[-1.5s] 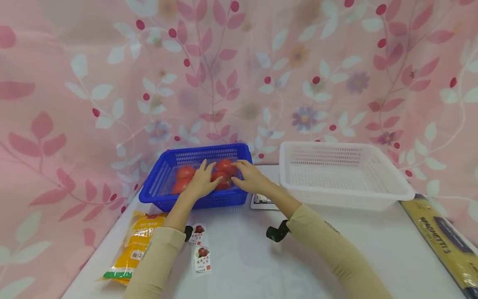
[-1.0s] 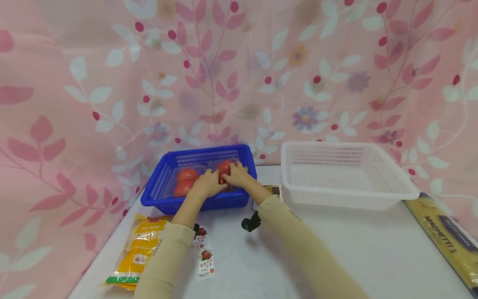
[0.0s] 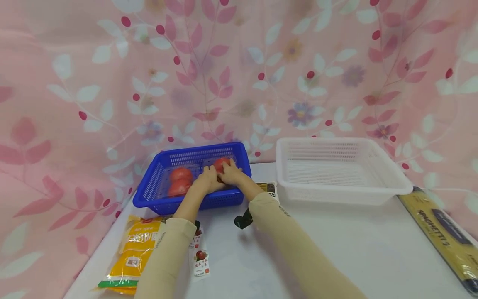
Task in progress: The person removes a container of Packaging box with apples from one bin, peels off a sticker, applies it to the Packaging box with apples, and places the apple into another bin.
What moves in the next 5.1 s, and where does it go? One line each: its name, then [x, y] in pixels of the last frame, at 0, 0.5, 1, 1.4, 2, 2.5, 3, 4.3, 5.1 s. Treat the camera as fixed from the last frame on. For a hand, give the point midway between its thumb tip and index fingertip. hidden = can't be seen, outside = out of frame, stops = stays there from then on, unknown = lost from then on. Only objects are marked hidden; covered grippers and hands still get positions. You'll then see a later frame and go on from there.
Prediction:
clear plastic box of red apples: [220, 172] [220, 171] [220, 171] [220, 166] [217, 152] [229, 151] [262, 186] [269, 250] [268, 252]
left hand: [220, 177] [218, 173] [220, 172] [220, 167] [217, 154] [231, 155] [263, 199] [265, 270] [261, 272]
right hand: [219, 167] [216, 166] [218, 167] [218, 163] [215, 149] [231, 148] [272, 187] [280, 264] [281, 261]

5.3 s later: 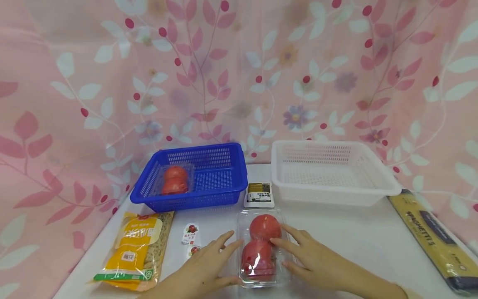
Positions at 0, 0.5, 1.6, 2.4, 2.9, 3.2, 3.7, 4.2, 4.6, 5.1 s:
white sticker backing strip: [192, 244] [192, 244] [204, 243] [225, 227] [231, 216] [232, 216] [234, 212] [227, 216] [228, 214] [229, 212]
apple label sticker: [194, 252] [194, 252] [206, 257] [224, 223] [229, 213] [231, 212] [234, 211] [228, 230] [231, 228] [238, 218]
left hand: [242, 262] [203, 268] [201, 265] [213, 237] [221, 235] [223, 233] [212, 214] [217, 209] [213, 200] [218, 210]
right hand: [275, 252] [264, 238] [245, 246] [220, 242] [224, 232] [230, 230] [236, 228] [233, 247] [232, 247] [238, 232]

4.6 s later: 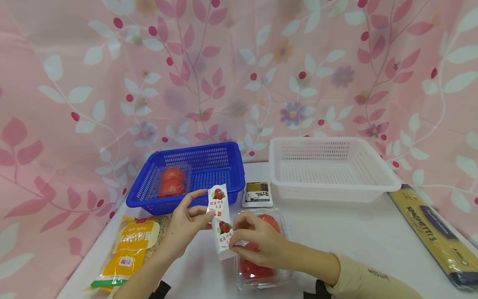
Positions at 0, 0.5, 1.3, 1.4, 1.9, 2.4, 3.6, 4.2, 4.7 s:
white sticker backing strip: [221, 220] [224, 215] [228, 209] [229, 210] [236, 210] [220, 206] [196, 253] stops
apple label sticker: [225, 234] [230, 225] [233, 218] [234, 219] [246, 215] [247, 209] [264, 211] [260, 217] [260, 223]
left hand: [209, 203] [215, 213] [212, 203] [214, 203] [224, 216] [214, 219] [196, 252] [216, 239] [246, 234]
right hand: [229, 250] [235, 235] [241, 226] [240, 228] [243, 223] [253, 211] [268, 215] [267, 223] [265, 233]

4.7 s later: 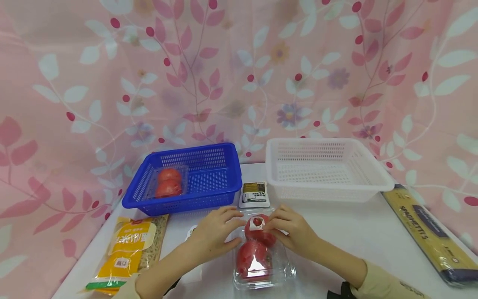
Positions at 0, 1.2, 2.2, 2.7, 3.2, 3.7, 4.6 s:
clear plastic box of red apples: [258, 248] [258, 248] [258, 248] [257, 248] [257, 247] [260, 246] [288, 208]
apple label sticker: [258, 223] [258, 231] [257, 233] [260, 237] [261, 237] [265, 235] [291, 198]
left hand: [243, 234] [258, 246] [245, 256] [243, 237] [249, 246] [257, 246] [288, 219]
right hand: [263, 233] [260, 240] [258, 261] [264, 270] [268, 248] [265, 250] [288, 217]

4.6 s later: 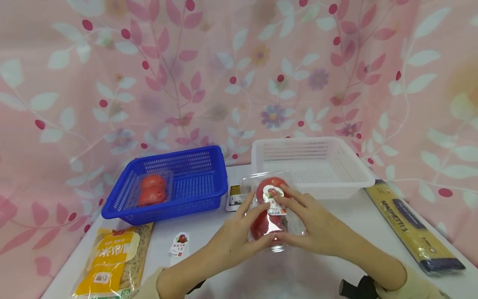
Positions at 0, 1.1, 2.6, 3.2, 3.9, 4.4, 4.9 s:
clear plastic box of red apples: [271, 210] [308, 151] [319, 170] stops
apple label sticker: [274, 200] [312, 140] [322, 163] stops
left hand: [272, 221] [308, 149] [319, 172] [314, 174] [257, 173] [166, 172] [136, 185]
right hand: [273, 219] [311, 147] [324, 166] [325, 165] [287, 168] [228, 184] [179, 196]

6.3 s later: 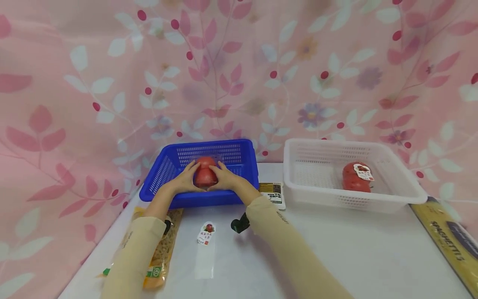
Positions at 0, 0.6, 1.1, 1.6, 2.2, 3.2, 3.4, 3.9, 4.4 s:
clear plastic box of red apples: [205, 172] [206, 173] [206, 171] [218, 160] [243, 158] [281, 251] [279, 254] [280, 250] [279, 250]
left hand: [201, 177] [201, 177] [203, 175] [213, 159] [236, 163] [273, 281] [270, 285] [265, 280] [246, 278]
right hand: [206, 178] [207, 178] [207, 175] [218, 158] [247, 160] [296, 270] [294, 273] [294, 271] [294, 266]

